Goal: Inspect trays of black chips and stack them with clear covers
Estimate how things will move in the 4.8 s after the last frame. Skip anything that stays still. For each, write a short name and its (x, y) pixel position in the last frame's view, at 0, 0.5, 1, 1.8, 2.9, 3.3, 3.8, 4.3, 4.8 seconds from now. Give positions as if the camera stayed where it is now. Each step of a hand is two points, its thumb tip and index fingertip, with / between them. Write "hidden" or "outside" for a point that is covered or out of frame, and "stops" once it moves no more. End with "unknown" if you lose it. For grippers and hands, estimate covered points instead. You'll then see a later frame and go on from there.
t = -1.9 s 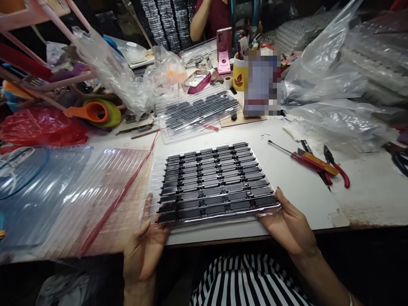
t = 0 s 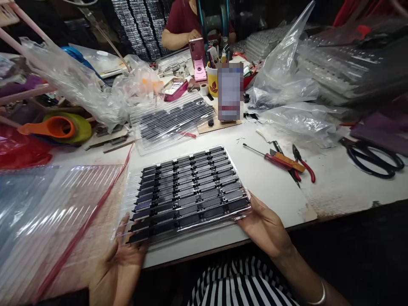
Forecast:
left hand: (114, 235)/(119, 215) (120, 235)/(123, 213) (123, 237)/(130, 217) (122, 237)/(135, 223) (125, 238)/(128, 226) (124, 238)/(121, 241) (100, 240)/(121, 228) (92, 239)/(123, 217) (89, 239)/(120, 220)
right hand: (248, 195)/(238, 181) (249, 195)/(239, 181) (249, 196)/(240, 184) (252, 198)/(241, 199) (253, 198)/(239, 203) (255, 199)/(238, 203) (255, 200)/(242, 207) (259, 199)/(243, 209) (262, 202)/(246, 206)

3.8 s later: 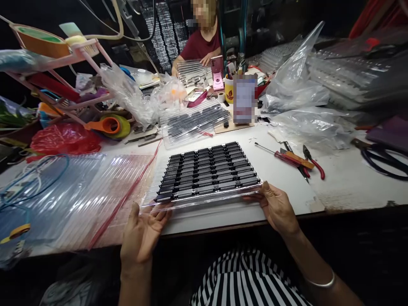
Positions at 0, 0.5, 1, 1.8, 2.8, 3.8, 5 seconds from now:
clear ribbed tray for black chips: (204, 173) (204, 176) (205, 174) (201, 181) (199, 201) (192, 219) (200, 192)
left hand: (140, 204)/(156, 196) (137, 200)/(154, 192) (135, 200)/(155, 192) (137, 200)/(155, 196) (163, 221)/(157, 206) (185, 178)/(177, 162) (156, 202)/(153, 189)
right hand: (264, 182)/(252, 188) (267, 181)/(253, 190) (269, 183)/(256, 188) (267, 184)/(254, 188) (250, 179)/(245, 173) (202, 288)/(187, 254) (228, 165)/(233, 149)

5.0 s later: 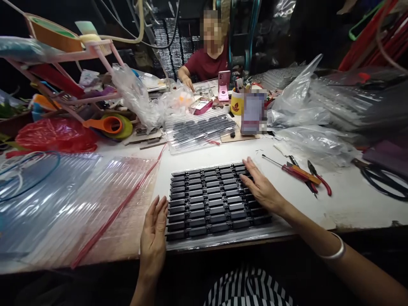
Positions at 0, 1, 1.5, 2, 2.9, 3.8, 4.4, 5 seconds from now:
clear ribbed tray for black chips: (214, 202) (221, 201) (221, 200) (224, 201) (211, 189) stops
red-handled screwdriver: (285, 168) (285, 168) (285, 168) (285, 168) (285, 168) (351, 182) (392, 235) (307, 185)
small black chip: hidden hidden hidden (178, 236) (194, 214) (302, 210) (297, 212) (183, 220)
left hand: (163, 212)/(159, 197) (159, 218)/(157, 203) (165, 190)/(167, 182) (161, 191)/(164, 180) (195, 219)/(193, 214) (299, 215)/(313, 202) (302, 217)/(308, 208) (181, 220)/(179, 215)
right hand: (240, 175)/(243, 159) (279, 191)/(274, 179) (271, 191)/(258, 174) (273, 192)/(260, 170) (266, 215)/(263, 193) (334, 186)/(333, 180) (341, 222)/(327, 213) (294, 187)/(290, 180)

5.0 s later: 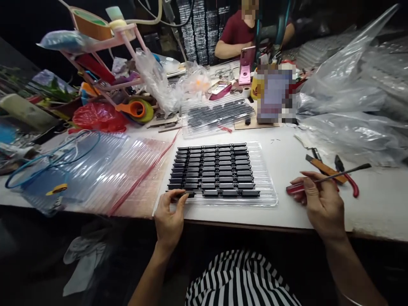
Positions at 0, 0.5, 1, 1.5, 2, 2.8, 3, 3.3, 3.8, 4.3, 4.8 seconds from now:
red-handled screwdriver: (322, 179) (267, 169) (272, 176) (258, 181) (295, 167) (297, 169) (297, 169) (298, 168) (298, 168) (298, 168) (302, 166)
small black chip: (185, 195) (191, 192) stops
left hand: (184, 195)/(183, 190) (185, 189)/(181, 176) (182, 189)/(177, 177) (177, 189)/(176, 186) (180, 198)/(185, 189) (185, 207)/(186, 192) (186, 206)/(186, 189) (186, 206)/(182, 188) (180, 202)/(171, 184) (174, 193)/(165, 179) (182, 189)/(178, 176)
right hand: (304, 180)/(303, 173) (267, 177)/(265, 162) (272, 180)/(268, 172) (262, 186)/(257, 176) (294, 175)/(296, 164) (295, 175)/(298, 166) (284, 185)/(290, 171) (241, 209)/(248, 189) (242, 204)/(249, 182) (266, 189)/(268, 173) (293, 174)/(292, 163)

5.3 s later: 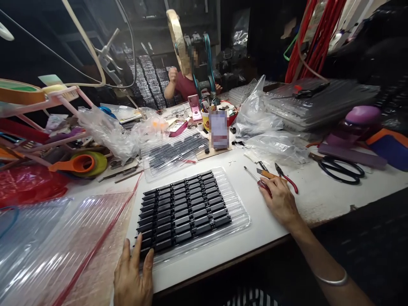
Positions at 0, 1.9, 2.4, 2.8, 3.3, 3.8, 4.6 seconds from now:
clear ribbed tray for black chips: (187, 213) (187, 213) (187, 213) (187, 213) (187, 213) (189, 215) (189, 237)
clear ribbed plastic cover tray: (70, 251) outside outside (135, 270) (184, 223) (189, 214) (189, 242)
left hand: (150, 252)/(139, 235) outside outside/(119, 293) unknown

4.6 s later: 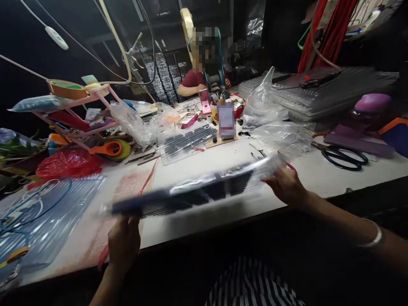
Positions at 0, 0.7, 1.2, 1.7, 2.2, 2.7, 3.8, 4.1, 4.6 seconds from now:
clear ribbed tray for black chips: (198, 190) (199, 191) (191, 186) (193, 189) (188, 192) (190, 193) (241, 145) (226, 132) (177, 137)
clear ribbed plastic cover tray: (198, 185) (198, 194) (189, 189) (190, 192) stops
left hand: (137, 212)/(142, 212) (160, 207)/(159, 198) (162, 203)/(159, 191) (161, 206)/(161, 195) (160, 208)/(159, 197) (156, 212)/(158, 200) (151, 212)/(153, 205) (148, 182)/(152, 172) (151, 169)/(152, 170)
right hand: (260, 175)/(253, 173) (245, 180)/(245, 172) (219, 189)/(208, 184) (193, 210)/(187, 188) (185, 213)/(178, 189) (234, 174)/(237, 165) (273, 160)/(268, 150) (271, 152)/(266, 145) (253, 149)/(248, 142)

